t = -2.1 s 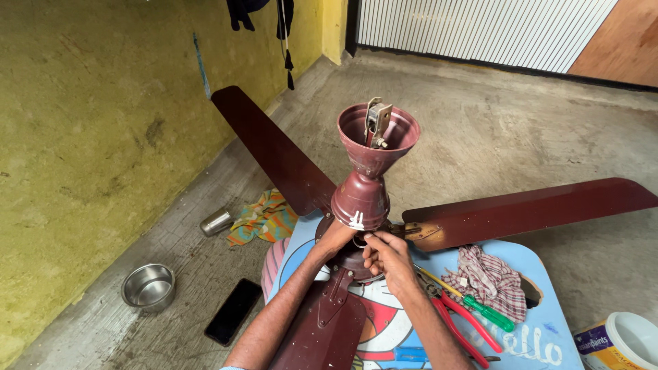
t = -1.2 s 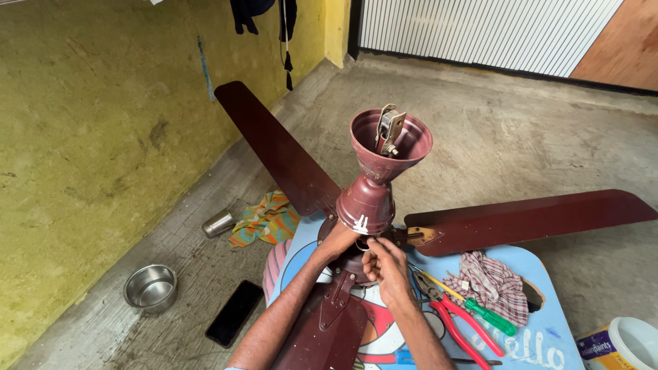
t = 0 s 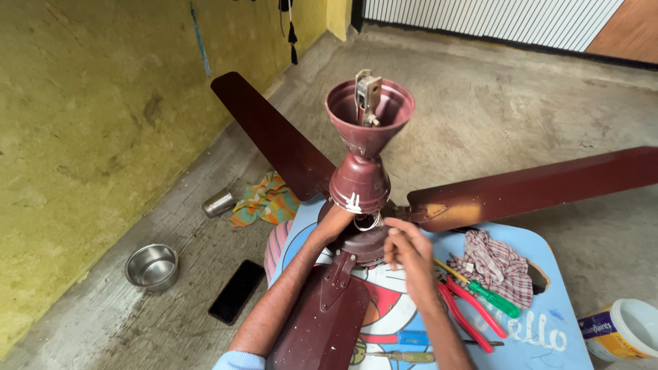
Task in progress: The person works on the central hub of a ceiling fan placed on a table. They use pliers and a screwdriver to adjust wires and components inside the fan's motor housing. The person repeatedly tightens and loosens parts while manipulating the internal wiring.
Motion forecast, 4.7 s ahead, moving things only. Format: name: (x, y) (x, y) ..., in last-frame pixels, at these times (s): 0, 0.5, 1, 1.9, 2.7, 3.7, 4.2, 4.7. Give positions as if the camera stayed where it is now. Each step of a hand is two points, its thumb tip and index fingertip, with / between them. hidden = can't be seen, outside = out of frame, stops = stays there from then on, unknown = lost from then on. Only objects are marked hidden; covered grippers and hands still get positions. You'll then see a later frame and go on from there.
screwdriver with green handle and yellow shaft: (471, 284) (471, 284) (469, 285) (412, 292) (400, 285) (399, 283) (397, 284) (395, 287)
left hand: (364, 200)/(369, 194) (371, 205)/(370, 190) (366, 208)/(364, 189) (368, 214)/(361, 190) (367, 211)/(361, 189) (369, 208)/(369, 195) (376, 203)/(364, 189) (375, 205)/(366, 194)
right hand: (394, 234)/(387, 223) (437, 292)/(447, 276) (471, 290)/(472, 279) (411, 304)/(414, 285) (395, 293)/(404, 277) stops

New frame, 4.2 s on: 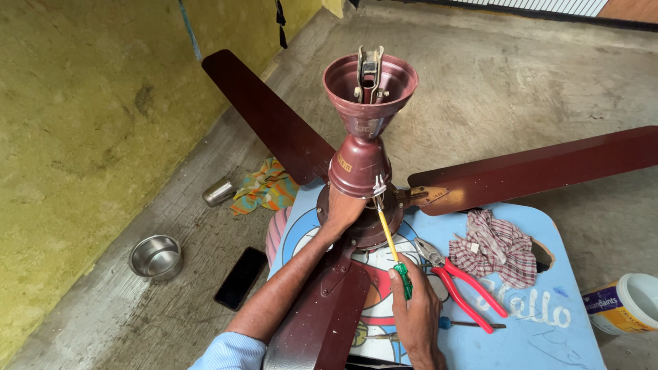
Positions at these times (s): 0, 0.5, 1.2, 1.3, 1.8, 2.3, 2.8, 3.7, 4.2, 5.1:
screwdriver with green handle and yellow shaft: (397, 262) (393, 265) (394, 264) (392, 264) (395, 263) (391, 260) (394, 260) (382, 262) (374, 262) (390, 261)
right hand: (395, 272)/(404, 256) (393, 272)/(403, 256) (389, 274)/(397, 259) (388, 274)/(396, 259) (390, 273)/(398, 258) (391, 269)/(393, 257) (395, 269)/(391, 259) (380, 271)/(379, 260) (375, 269)/(367, 262) (392, 270)/(388, 262)

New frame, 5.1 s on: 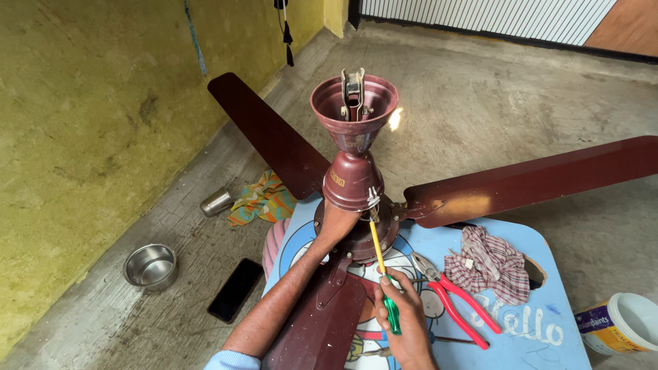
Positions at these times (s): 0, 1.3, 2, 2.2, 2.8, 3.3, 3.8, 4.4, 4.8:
screwdriver with green handle and yellow shaft: (383, 272) (382, 272) (381, 269) (382, 270) (398, 265) (398, 268) (398, 258) (377, 259) (377, 261)
right hand: (386, 281)/(382, 273) (392, 276)/(377, 260) (385, 274)/(379, 260) (388, 274)/(374, 261) (393, 272)/(393, 263) (398, 265)/(391, 258) (387, 216)/(380, 218) (367, 209)/(363, 220) (367, 211)/(365, 223)

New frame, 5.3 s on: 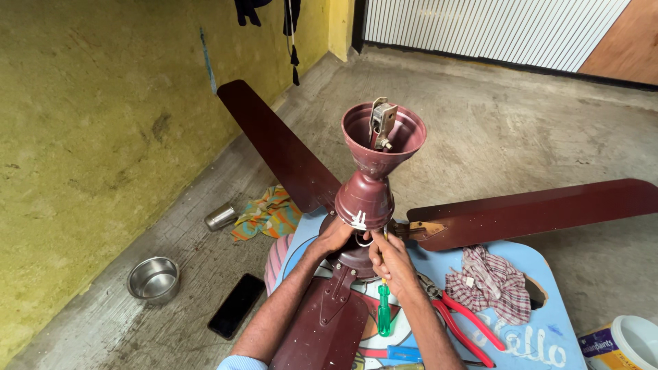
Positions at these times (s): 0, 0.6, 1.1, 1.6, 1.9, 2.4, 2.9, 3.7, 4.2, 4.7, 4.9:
screwdriver with green handle and yellow shaft: (383, 280) (392, 278) (393, 277) (401, 272) (396, 273) (396, 269) (406, 268) (398, 276) stops
left hand: (363, 218)/(365, 227) (372, 223)/(373, 226) (373, 225)/(374, 228) (372, 229)/(374, 229) (368, 223)/(369, 224) (370, 227)/(374, 217) (372, 225)/(374, 218) (368, 222)/(371, 220) (377, 229)/(374, 228) (377, 229)/(378, 216) (378, 229)/(378, 225)

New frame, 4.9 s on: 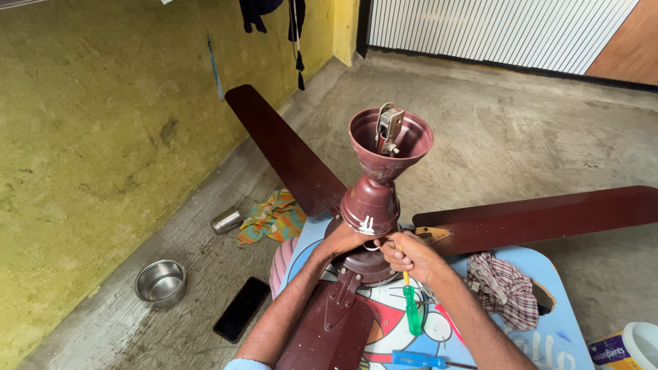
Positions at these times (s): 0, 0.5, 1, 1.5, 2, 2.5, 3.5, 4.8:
screwdriver with green handle and yellow shaft: (407, 282) (403, 286) (412, 284) (426, 285) (429, 305) (434, 309) (443, 300) (468, 327)
left hand: (383, 233)/(383, 229) (383, 231)/(384, 221) (382, 234)/(384, 222) (367, 230)/(370, 220) (367, 242)/(361, 201) (373, 236)/(366, 206) (379, 198)/(379, 173) (374, 195)/(380, 183)
right hand: (385, 235)/(382, 245) (384, 229)/(389, 244) (387, 235)/(387, 243) (394, 237)/(384, 244) (405, 256)/(402, 250) (412, 264)/(415, 254) (419, 286)/(420, 272) (368, 210)/(396, 187)

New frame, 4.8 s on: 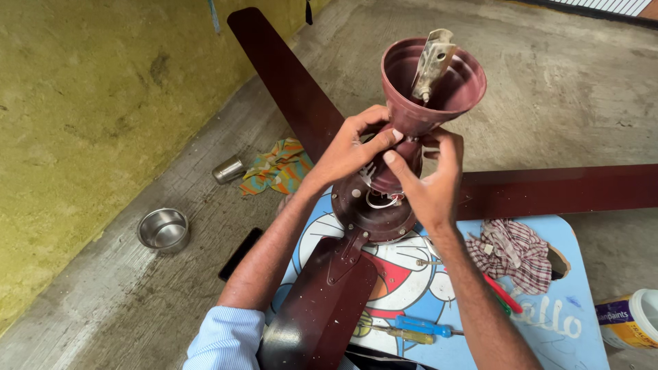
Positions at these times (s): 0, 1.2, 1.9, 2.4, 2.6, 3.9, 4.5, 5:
screwdriver with green handle and yellow shaft: (486, 284) (463, 261) (471, 276) (503, 248) (519, 216) (502, 197) (509, 189) (502, 183)
left hand: (396, 138)/(403, 125) (408, 135)/(413, 125) (404, 134)/(409, 126) (411, 134)/(414, 130) (411, 136)/(419, 127) (413, 138)/(417, 129) (411, 137)/(412, 131) (410, 133)/(417, 122)
right hand: (387, 155)/(421, 130) (464, 269)/(470, 255) (483, 293)/(495, 282) (519, 272)/(527, 258) (536, 239)/(542, 217) (526, 207)/(514, 197) (515, 216)/(527, 187) (512, 213)/(511, 182)

